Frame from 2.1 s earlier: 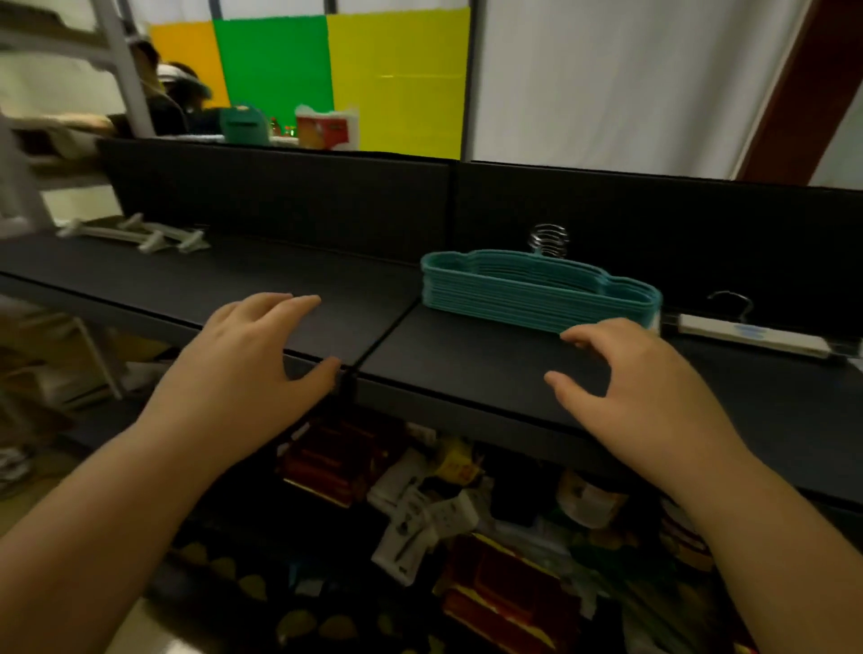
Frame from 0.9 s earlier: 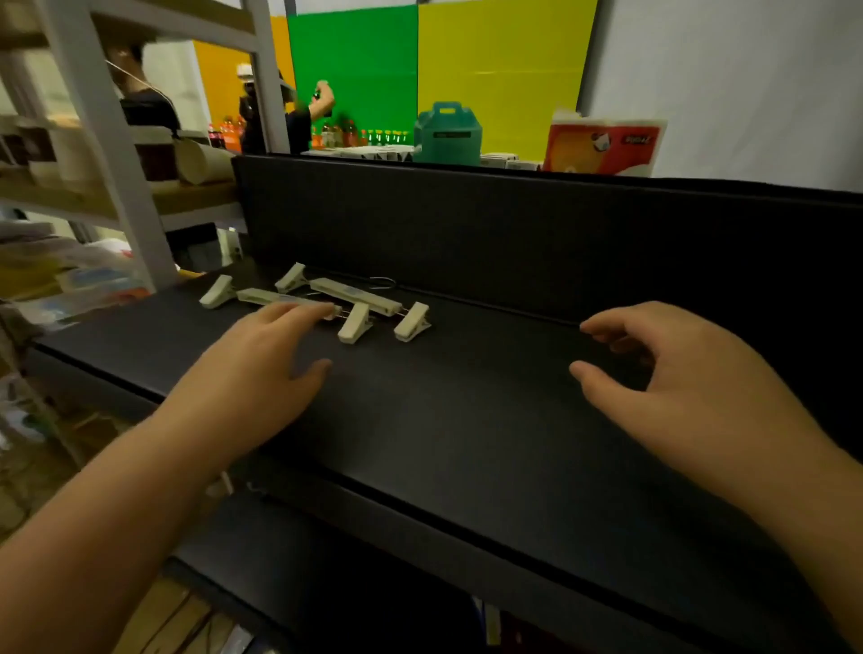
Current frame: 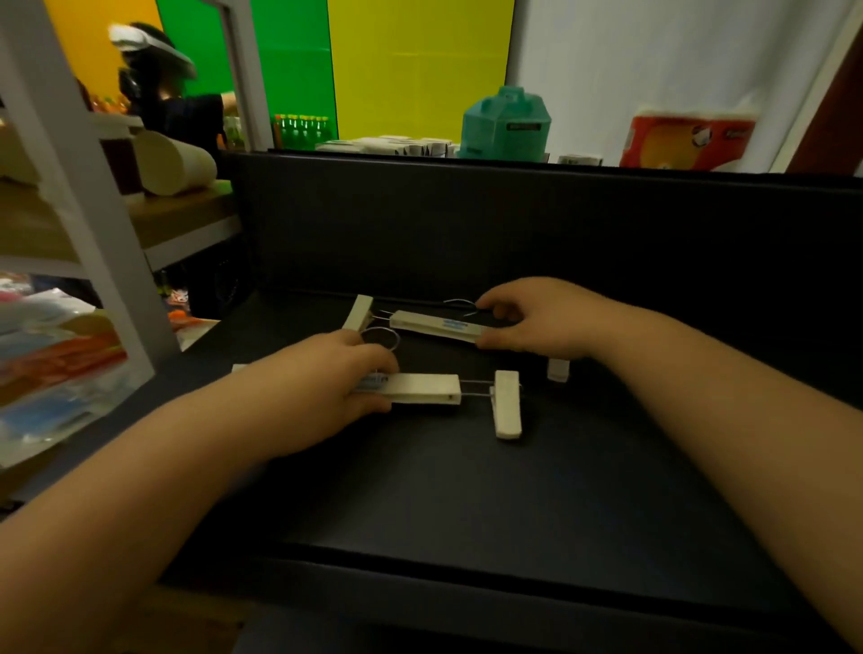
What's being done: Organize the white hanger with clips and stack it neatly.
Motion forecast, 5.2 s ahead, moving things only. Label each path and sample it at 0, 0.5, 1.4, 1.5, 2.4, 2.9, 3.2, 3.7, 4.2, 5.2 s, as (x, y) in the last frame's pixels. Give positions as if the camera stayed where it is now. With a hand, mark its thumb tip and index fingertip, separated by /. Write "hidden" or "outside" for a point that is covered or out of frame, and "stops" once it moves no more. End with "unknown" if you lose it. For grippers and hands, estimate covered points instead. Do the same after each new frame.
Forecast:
white clip hanger: (371, 386) (358, 376) outside outside outside outside outside outside outside outside
white clip hanger: (454, 328) (506, 305) outside outside outside outside outside outside outside outside
left hand: (390, 401)/(411, 364) (378, 400)/(400, 351) outside outside outside outside outside outside outside outside
right hand: (475, 338)/(472, 297) (498, 319)/(489, 297) outside outside outside outside outside outside outside outside

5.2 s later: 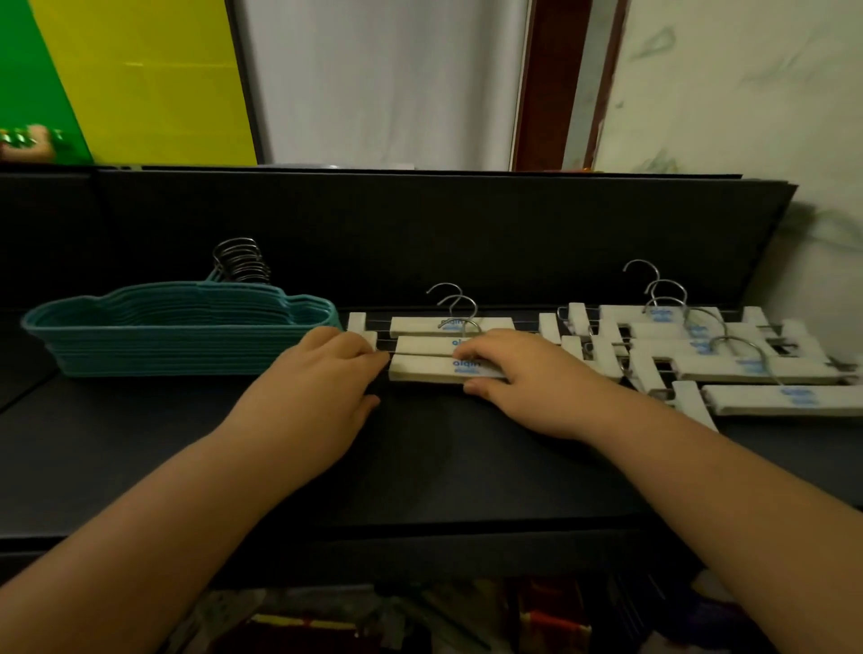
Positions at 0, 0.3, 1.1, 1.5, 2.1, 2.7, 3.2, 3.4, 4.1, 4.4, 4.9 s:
white clip hanger: (456, 347) (456, 347) (456, 347) (456, 347) (456, 347) (456, 347) (469, 346) (476, 342) stops
white clip hanger: (465, 368) (467, 369) (469, 372) (469, 372) (465, 374) (470, 376) (480, 374) (483, 374) (542, 368) stops
left hand: (394, 387)/(408, 328) (391, 381)/(408, 341) (468, 395)/(452, 319) (460, 393)/(452, 331) (444, 389)/(438, 334) (469, 386)/(466, 333) (478, 386)/(467, 334) (484, 389)/(465, 321) (745, 394)/(683, 319) (745, 400)/(658, 333) (763, 424)/(690, 335)
right hand: (462, 381)/(447, 345) (470, 379)/(449, 344) (535, 409)/(530, 328) (530, 404)/(524, 336) (527, 393)/(519, 335) (494, 326)/(484, 322) (497, 336)/(487, 320) (554, 316)/(542, 281) (852, 383)/(848, 343) (831, 384)/(829, 333) (821, 325)/(804, 322)

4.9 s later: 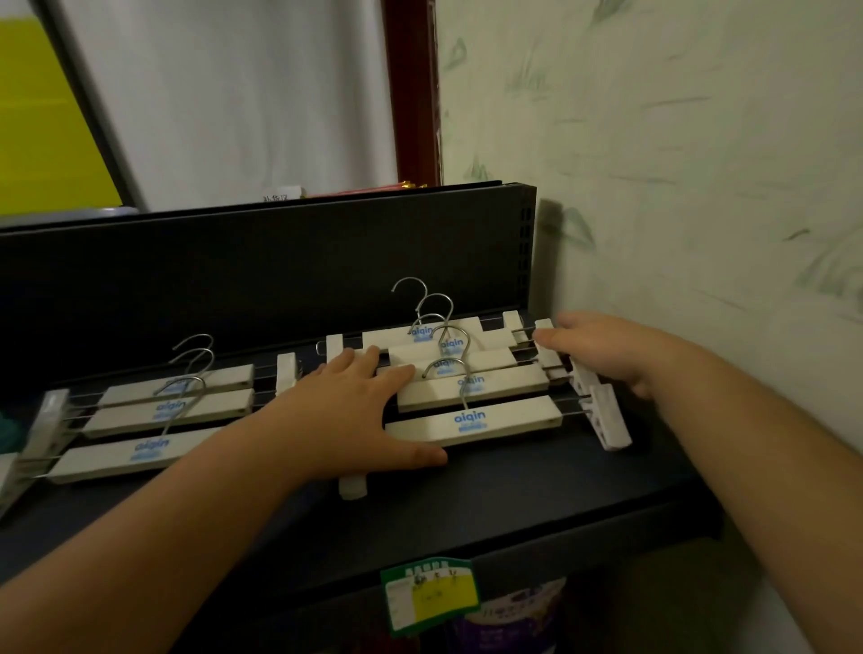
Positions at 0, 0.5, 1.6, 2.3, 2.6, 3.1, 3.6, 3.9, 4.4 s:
white clip hanger: (471, 422) (471, 421) (473, 442) stops
left hand: (439, 457)/(413, 360) (442, 454)/(417, 363) (362, 346)/(362, 324) (372, 343)/(367, 357) (367, 336)/(366, 351) (373, 345)/(364, 349) (378, 342)/(370, 346) (371, 334)/(370, 333) (376, 359)/(368, 336)
right hand: (531, 332)/(539, 325) (522, 354)/(527, 308) (520, 326)/(532, 328) (520, 336)/(537, 338) (521, 339)/(536, 340) (520, 339)/(539, 341) (523, 344)/(537, 342) (518, 342)/(532, 338) (507, 336)/(523, 339)

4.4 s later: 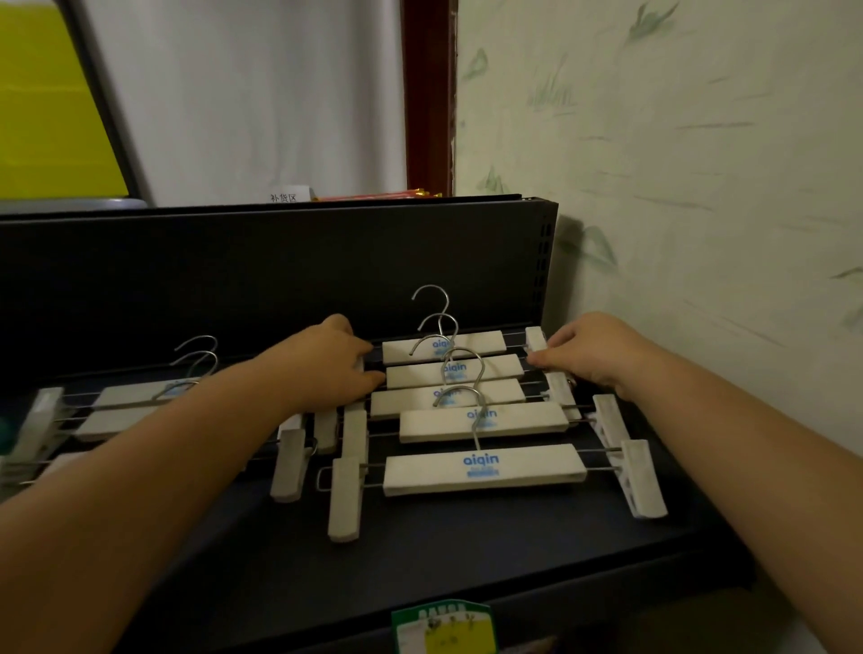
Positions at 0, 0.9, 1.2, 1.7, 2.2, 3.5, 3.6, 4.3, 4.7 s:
white clip hanger: (481, 468) (481, 468) (481, 468) (481, 468) (481, 468) (481, 468) (481, 468) (505, 500) (503, 504)
white clip hanger: (483, 421) (483, 421) (483, 421) (483, 421) (483, 421) (483, 421) (483, 421) (494, 444) (498, 441)
white clip hanger: (446, 398) (446, 401) (442, 401) (457, 407) (465, 409) (456, 410) stops
left hand: (388, 371)/(379, 346) (342, 388)/(358, 359) (337, 435)/(349, 379) (352, 440)/(361, 374) (356, 444)/(368, 376) (371, 370)/(375, 367) (370, 370)/(372, 368) (448, 462)/(458, 422) (448, 460)/(445, 429)
right hand: (524, 354)/(539, 358) (530, 369)/(556, 374) (530, 374)/(555, 378) (551, 387)/(554, 377) (558, 391)/(561, 362) (551, 399)/(552, 384) (552, 401)/(552, 382) (535, 540)/(511, 451) (535, 545)/(514, 490)

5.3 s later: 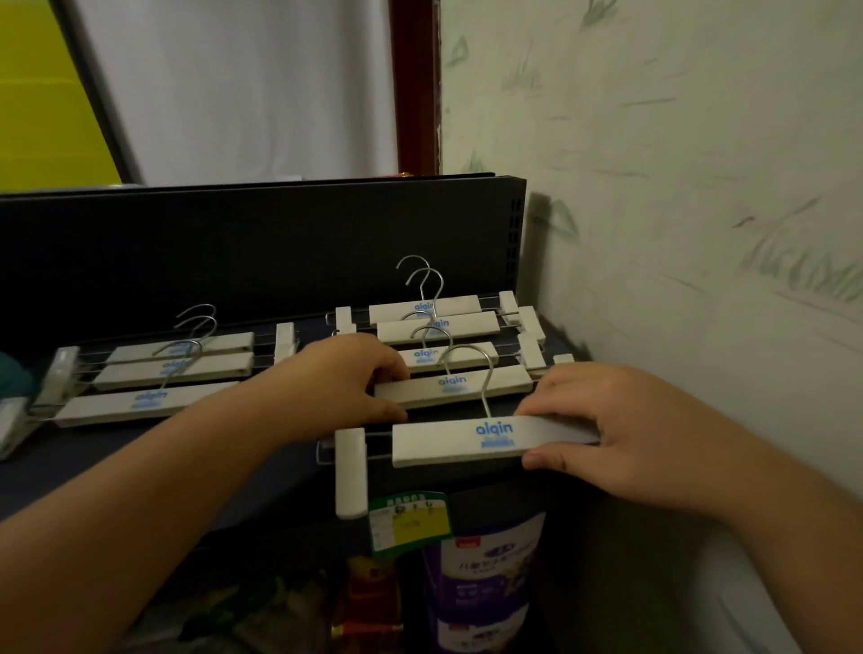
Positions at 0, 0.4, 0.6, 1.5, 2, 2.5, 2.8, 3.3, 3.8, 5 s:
white clip hanger: (495, 437) (374, 409) (213, 412) (85, 443) (91, 438) (108, 429) (118, 419) (115, 429) (127, 431) (143, 410)
white clip hanger: (453, 387) (426, 384) stops
left hand: (413, 411)/(416, 376) (260, 358)/(276, 338) (127, 418)/(167, 376) (52, 458)/(80, 417) (68, 449)/(98, 401) (90, 434)/(128, 381) (100, 428)/(133, 373) (90, 441)/(124, 376) (102, 443)/(130, 375) (113, 419)/(142, 373)
right hand: (518, 459)/(501, 419) (396, 427)/(393, 381) (245, 424)/(258, 375) (212, 374)/(270, 358) (225, 361)/(232, 321) (229, 373)/(229, 343) (214, 356)/(228, 351) (226, 368)/(239, 357) (215, 364)/(234, 354) (206, 368)/(225, 349)

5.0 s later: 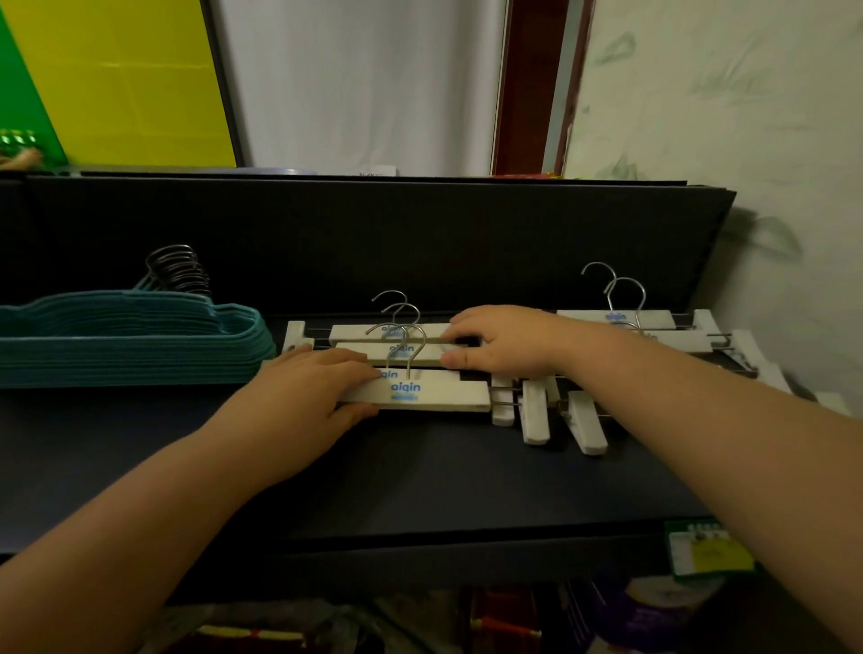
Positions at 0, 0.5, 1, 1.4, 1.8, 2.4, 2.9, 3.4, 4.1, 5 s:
white clip hanger: (406, 394) (385, 419) (391, 413) (399, 410) stops
white clip hanger: (703, 409) (703, 409) (703, 409) (703, 409) (703, 409) (730, 420) (723, 415) (702, 419) stops
white clip hanger: (667, 377) (667, 377) (667, 377) (667, 377) (667, 377) (667, 377) (667, 377) (647, 374) (633, 359) (652, 349)
white clip hanger: (658, 341) (658, 341) (658, 341) (658, 341) (658, 341) (658, 341) (655, 344) (629, 339) (623, 318) (615, 323)
left hand: (385, 399)/(394, 357) (359, 428)/(375, 383) (368, 425)/(382, 374) (411, 422)/(412, 348) (635, 439)/(610, 352) (669, 458)/(620, 374) (661, 395)/(636, 354) (623, 387)/(614, 371) (610, 369)/(609, 347) (627, 360)/(627, 332)
right hand: (439, 358)/(436, 339) (442, 367)/(441, 348) (456, 384)/(444, 330) (523, 351)/(510, 310) (758, 378)/(748, 344) (780, 386)/(764, 387) (725, 349)/(716, 318) (696, 345)/(698, 331) (681, 334)/(693, 326) (676, 336)/(676, 327)

